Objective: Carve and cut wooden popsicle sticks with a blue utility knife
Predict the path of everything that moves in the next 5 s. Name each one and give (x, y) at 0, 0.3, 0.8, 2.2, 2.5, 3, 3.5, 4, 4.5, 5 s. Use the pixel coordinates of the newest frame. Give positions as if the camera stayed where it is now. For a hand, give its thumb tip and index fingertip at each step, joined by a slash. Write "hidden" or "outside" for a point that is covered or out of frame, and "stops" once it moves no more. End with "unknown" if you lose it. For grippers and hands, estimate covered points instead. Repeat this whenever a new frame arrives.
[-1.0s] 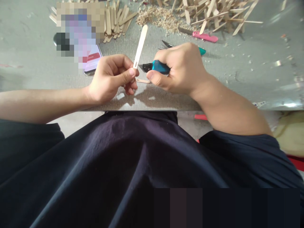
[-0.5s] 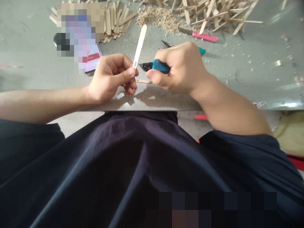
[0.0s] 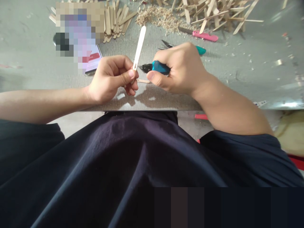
wooden popsicle stick with slot: (138, 55) (138, 55) (138, 61) (140, 59) (141, 62) (140, 61) (141, 60) (140, 59) (141, 60) (140, 63)
blue utility knife: (160, 67) (159, 67) (158, 71) (160, 70) (158, 75) (159, 74) (160, 71) (160, 71) stops
left hand: (144, 72)/(131, 77) (143, 72)/(131, 77) (143, 80)/(130, 82) (151, 79)/(133, 84) (150, 82)/(136, 87) (153, 82)/(135, 86) (150, 80)/(138, 83) (150, 79)/(138, 83) (152, 79)/(137, 83) (150, 85)/(137, 88)
right hand: (138, 75)/(158, 76) (139, 76)/(159, 76) (138, 80)/(165, 75) (144, 78)/(163, 75) (140, 84)/(163, 77) (142, 85)/(161, 78) (142, 82)/(159, 78) (141, 83)/(156, 79) (147, 84)/(165, 75) (143, 87)/(164, 78)

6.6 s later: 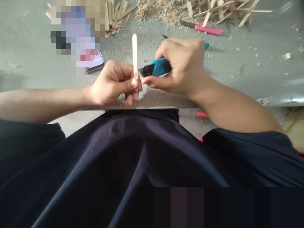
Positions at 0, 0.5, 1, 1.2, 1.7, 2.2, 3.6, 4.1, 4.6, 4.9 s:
wooden popsicle stick with slot: (135, 63) (135, 62) (135, 62) (135, 63) (137, 67) (136, 72) (135, 63) (137, 65) (136, 64) (123, 43)
blue utility knife: (161, 67) (160, 71) (160, 71) (160, 71) (158, 75) (153, 80) (158, 71) (157, 72) (156, 71) (141, 105)
left hand: (150, 84)/(139, 92) (148, 81)/(139, 90) (148, 83)/(140, 90) (149, 82)/(140, 90) (149, 89)/(136, 93) (140, 89)/(133, 95) (149, 81)/(136, 88) (147, 81)/(134, 91) (146, 78)/(132, 87) (137, 55)/(129, 70)
right hand: (140, 83)/(157, 66) (139, 83)/(156, 76) (140, 84)/(158, 76) (142, 82)/(160, 75) (139, 87)/(162, 78) (133, 91)/(154, 88) (134, 81)/(156, 76) (134, 84)/(160, 77) (136, 80)/(161, 74) (140, 103)/(138, 105)

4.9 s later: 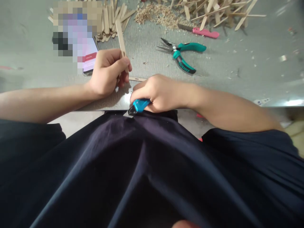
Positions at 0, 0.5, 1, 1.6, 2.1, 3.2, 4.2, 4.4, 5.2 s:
wooden popsicle stick with slot: (122, 46) (123, 45) (125, 47) (122, 45) (127, 51) (134, 57) (138, 71) (137, 67) (132, 57)
blue utility knife: (140, 105) (133, 118) (132, 120) (140, 107) (166, 46) (153, 69) (150, 79) (150, 76) (160, 55)
left hand: (136, 57)/(128, 71) (136, 52)/(128, 70) (135, 56)/(129, 71) (133, 54)/(126, 68) (141, 62)/(133, 74) (143, 74)/(133, 78) (141, 90)/(136, 93) (148, 87)/(137, 88) (142, 70)/(132, 76)
right hand: (139, 104)/(138, 106) (137, 111)/(137, 117) (136, 110)/(138, 116) (140, 108)/(140, 108) (156, 55)/(159, 54) (146, 75)/(153, 74) (148, 84)/(150, 85) (146, 80)/(150, 82) (148, 47)/(151, 54)

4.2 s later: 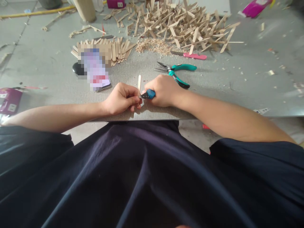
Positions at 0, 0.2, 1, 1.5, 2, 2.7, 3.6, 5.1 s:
wooden popsicle stick with slot: (139, 88) (139, 85) (134, 78) (135, 76) (137, 83) (137, 81) stops
blue utility knife: (151, 94) (150, 91) (158, 75) (153, 82) (151, 87) (155, 78) (153, 83) (152, 85)
left hand: (143, 103)/(138, 106) (148, 101)/(138, 102) (142, 88)/(134, 92) (142, 86)/(133, 89) (146, 95)/(136, 97) (144, 91)/(137, 95) (142, 92)/(139, 82) (142, 92)/(143, 82)
right hand: (149, 98)/(151, 99) (147, 95)/(150, 96) (147, 70)/(150, 75) (149, 85)/(150, 86) (148, 92)/(152, 93) (150, 78)/(151, 78) (151, 88)/(152, 88) (146, 88)/(151, 89)

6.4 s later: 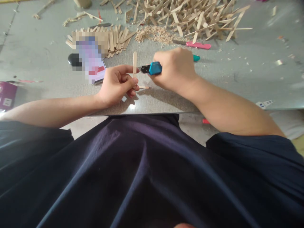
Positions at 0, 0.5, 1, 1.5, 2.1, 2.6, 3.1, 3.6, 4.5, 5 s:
blue utility knife: (155, 68) (153, 73) (154, 74) (153, 74) (153, 75) (152, 78) (152, 78) (153, 75) (153, 80) (152, 76)
left hand: (141, 80)/(138, 73) (138, 81)/(139, 70) (138, 81)/(140, 71) (138, 80)/(139, 69) (138, 80)/(141, 69) (136, 83)/(140, 71) (143, 84)/(144, 74) (143, 80)/(141, 69) (141, 85)/(145, 70) (143, 83)/(145, 69)
right hand: (152, 72)/(152, 73) (148, 79)/(152, 80) (151, 79)/(152, 81) (150, 79)/(153, 81) (149, 80)/(154, 84) (148, 85)/(154, 86) (144, 85)/(153, 87) (146, 81)/(151, 84) (147, 87)/(153, 90) (144, 81)/(150, 82)

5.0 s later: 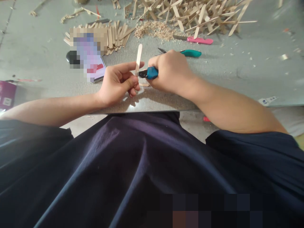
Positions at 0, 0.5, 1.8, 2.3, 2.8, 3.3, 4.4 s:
wooden popsicle stick with slot: (138, 67) (134, 63) (137, 63) (139, 70) (140, 72) (140, 67) (140, 78)
blue utility knife: (152, 73) (153, 70) (154, 72) (153, 78) (152, 79) (154, 75) (153, 82)
left hand: (143, 81)/(144, 66) (139, 74)/(140, 63) (139, 73)/(142, 64) (142, 81)/(147, 74) (141, 84)/(145, 74) (144, 78)/(141, 68) (144, 91)/(131, 88)
right hand: (144, 78)/(150, 79) (149, 75)/(152, 75) (149, 77)/(154, 80) (143, 86)/(153, 87) (143, 86)/(151, 87) (143, 82)/(152, 84) (142, 91)/(154, 89)

